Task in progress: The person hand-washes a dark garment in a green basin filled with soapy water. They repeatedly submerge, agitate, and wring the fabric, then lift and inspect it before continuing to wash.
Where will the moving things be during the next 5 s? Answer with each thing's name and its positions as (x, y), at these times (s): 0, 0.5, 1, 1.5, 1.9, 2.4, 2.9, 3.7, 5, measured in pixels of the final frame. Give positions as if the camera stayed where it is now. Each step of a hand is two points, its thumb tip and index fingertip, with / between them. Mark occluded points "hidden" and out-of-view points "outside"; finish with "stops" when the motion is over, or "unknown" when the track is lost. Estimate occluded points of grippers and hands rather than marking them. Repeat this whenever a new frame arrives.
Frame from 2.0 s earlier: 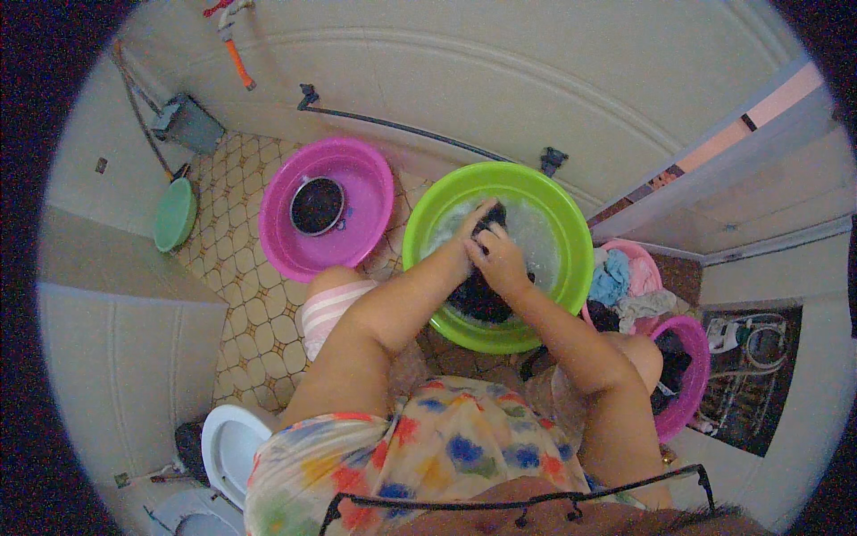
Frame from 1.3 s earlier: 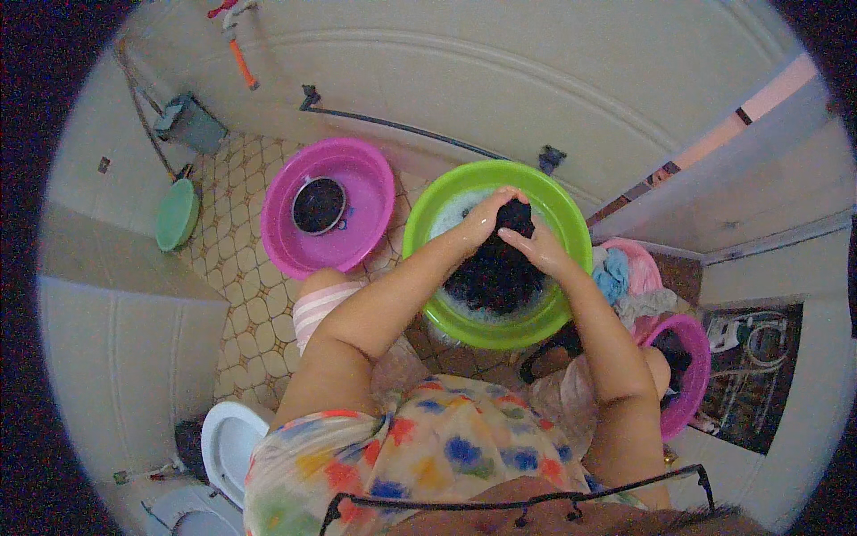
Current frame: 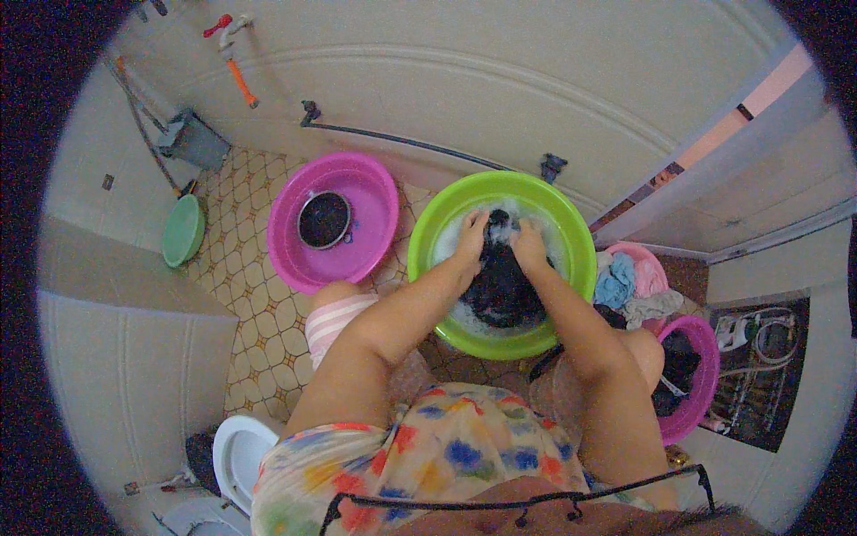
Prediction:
black garment: (499, 279) (494, 295) (498, 277) (496, 282) (494, 295) (501, 281) (492, 292) (500, 278) (493, 286)
left hand: (488, 215)/(488, 213) (492, 217)/(503, 227) (487, 236)/(477, 225) (484, 205)/(492, 208) (497, 219)/(507, 229) (493, 235)/(493, 221) (487, 208)/(495, 212) (508, 210)/(513, 209) (481, 246)/(484, 225)
right hand: (508, 236)/(517, 220) (477, 249)/(485, 246) (516, 242)/(523, 224) (497, 235)/(505, 221) (483, 240)/(491, 240) (511, 248)/(524, 234) (485, 240)/(495, 230) (502, 250)/(505, 224) (507, 258)/(513, 234)

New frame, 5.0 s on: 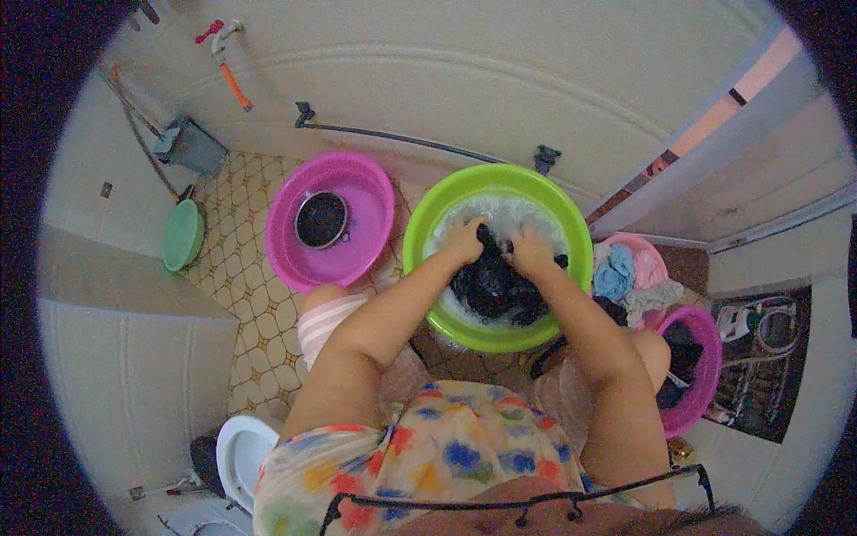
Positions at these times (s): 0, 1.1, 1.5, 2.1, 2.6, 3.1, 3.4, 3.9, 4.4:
black garment: (494, 281) (511, 266) (525, 259) (502, 281) (500, 277) (504, 267) (515, 257) (520, 256) (486, 260)
left hand: (481, 242)/(484, 221) (504, 210)/(508, 220) (491, 262)/(484, 256) (451, 286)/(469, 271) (473, 250)/(475, 230) (473, 228)/(485, 215) (455, 235)/(471, 213) (479, 245)/(487, 227) (466, 211)/(478, 213)
right hand: (507, 254)/(513, 230) (543, 202)/(537, 201) (604, 187)/(601, 202) (538, 296)/(535, 284) (537, 293)/(534, 282) (561, 243)/(561, 234) (586, 216)/(585, 212) (605, 208)/(603, 208) (517, 281)/(519, 245)

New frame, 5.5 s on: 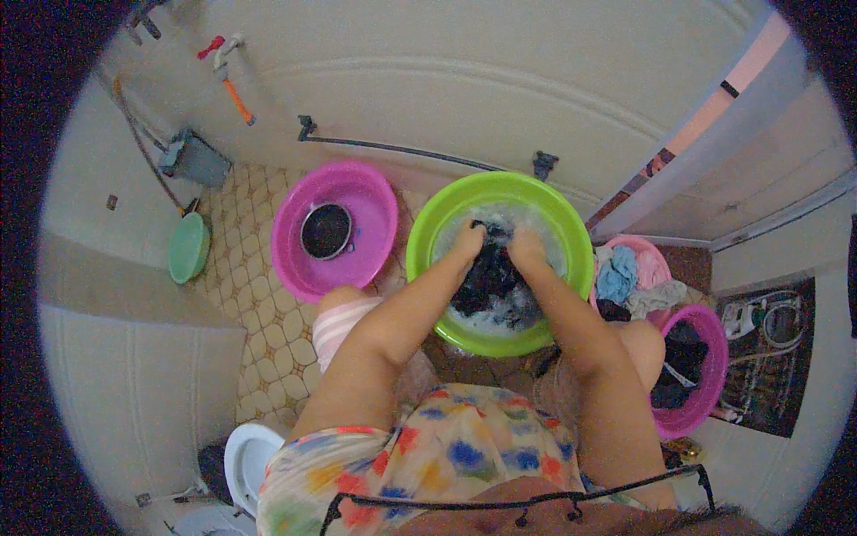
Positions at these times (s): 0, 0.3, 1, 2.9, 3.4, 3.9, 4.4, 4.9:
black garment: (489, 273) (485, 285) (497, 275) (530, 252) (523, 243) (491, 264) (502, 258) (499, 276)
left hand: (489, 226)/(486, 221) (482, 206)/(497, 221) (482, 225)/(489, 225) (514, 270)/(510, 239) (490, 229)/(497, 225) (483, 230)/(502, 242) (481, 234)/(482, 211) (495, 231)/(498, 220)
right hand: (502, 235)/(517, 225) (479, 243)/(491, 229) (507, 236)/(520, 230) (562, 202)/(550, 200) (574, 198)/(566, 195) (519, 277)/(510, 227) (533, 237)/(536, 212) (510, 237)/(520, 225)

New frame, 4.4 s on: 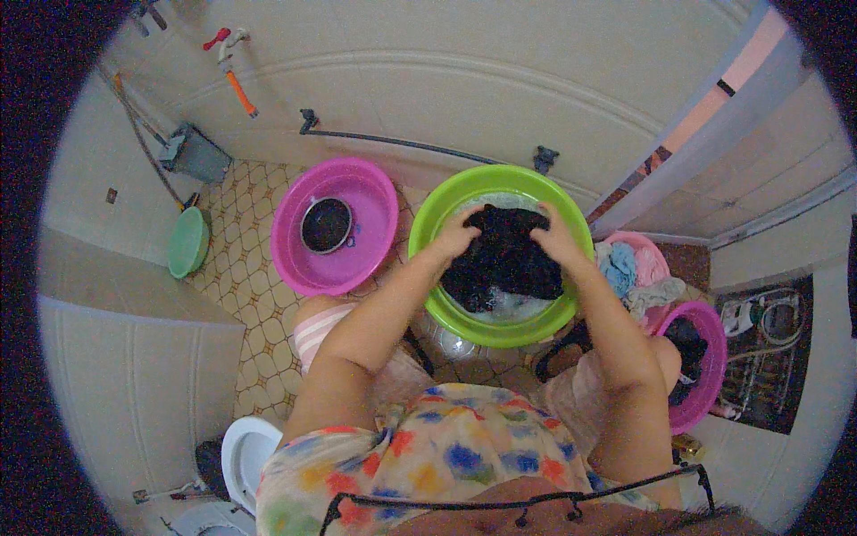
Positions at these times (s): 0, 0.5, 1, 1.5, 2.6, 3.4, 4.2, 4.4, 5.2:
black garment: (502, 255) (499, 273) (493, 284) (502, 263) (495, 281) (522, 254) (488, 261) (487, 253) (516, 258)
left hand: (481, 231)/(482, 208) (495, 228)/(498, 218) (488, 214)/(500, 218) (481, 222)/(482, 215) (491, 211)/(505, 220) (505, 258)/(496, 238) (478, 202)/(479, 211) (464, 182)/(465, 193) (487, 233)/(492, 221)
right hand: (532, 234)/(536, 210) (510, 235)/(520, 223) (469, 254)/(481, 247) (519, 232)/(524, 220) (498, 228)/(504, 232) (551, 196)/(548, 194) (518, 244)/(519, 223) (530, 237)/(529, 221) (567, 207)/(556, 206)

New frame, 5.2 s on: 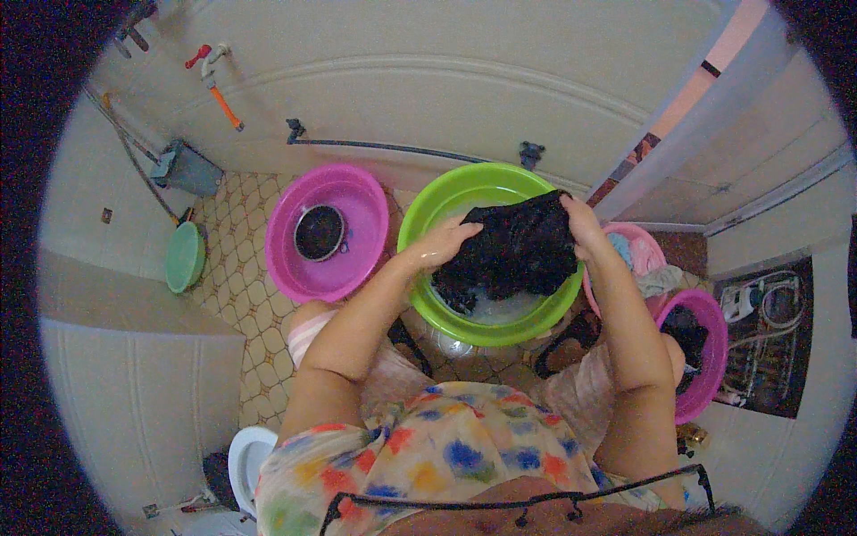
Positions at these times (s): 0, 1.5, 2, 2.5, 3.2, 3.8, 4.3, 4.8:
black garment: (510, 251) (473, 283) (486, 269) (482, 276) (492, 267) (486, 277) (484, 278) (505, 267)
left hand: (479, 227)/(484, 215) (483, 206)/(495, 210) (475, 213)/(475, 212) (486, 207)/(486, 206) (476, 207)/(489, 211) (481, 204)/(476, 206) (480, 217)/(495, 223) (493, 249)/(497, 233)
right hand: (558, 198)/(548, 197) (467, 248)/(476, 243) (504, 234)/(514, 226) (482, 229)/(491, 223) (498, 216)/(506, 220) (488, 224)/(498, 220) (481, 232)/(487, 234) (520, 211)/(525, 213)

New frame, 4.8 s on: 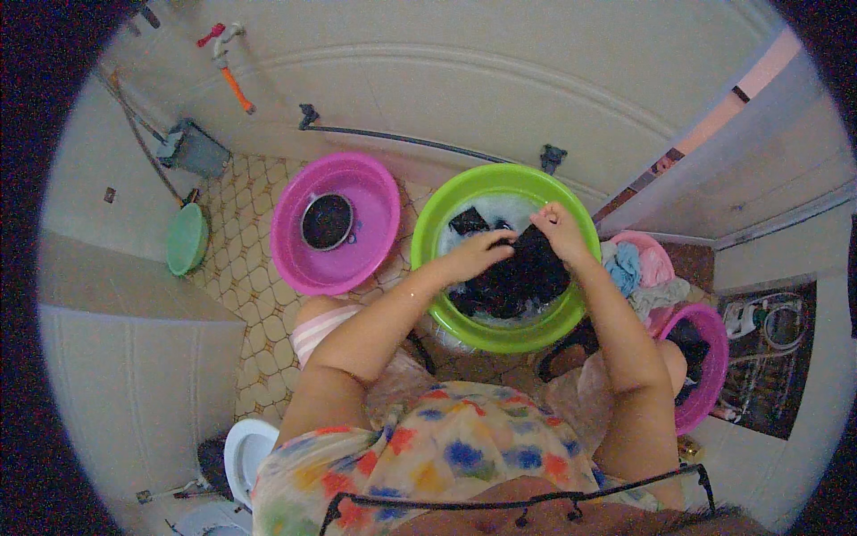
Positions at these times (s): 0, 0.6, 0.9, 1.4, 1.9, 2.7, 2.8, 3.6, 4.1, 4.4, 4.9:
black garment: (517, 273) (502, 258) (497, 245) (498, 274) (499, 275) (497, 270) (497, 274) (497, 284) (502, 279) stops
left hand: (505, 256)/(510, 239) (494, 218)/(503, 208) (471, 201)/(475, 193) (498, 238)/(505, 221) (494, 199)/(505, 204) (493, 234)/(501, 216) (484, 240)/(494, 224) (493, 210)/(508, 218) (489, 238)/(492, 221) (501, 216)/(499, 209) (489, 210)/(498, 222)
right hand: (534, 217)/(539, 219) (531, 261)/(527, 231) (534, 220)/(546, 203) (512, 249)/(522, 229) (495, 226)/(504, 222) (521, 233)/(532, 220) (521, 240)/(530, 228) (495, 233)/(499, 229) (519, 236)/(533, 232) (509, 224)/(518, 220) (503, 221)/(506, 228)

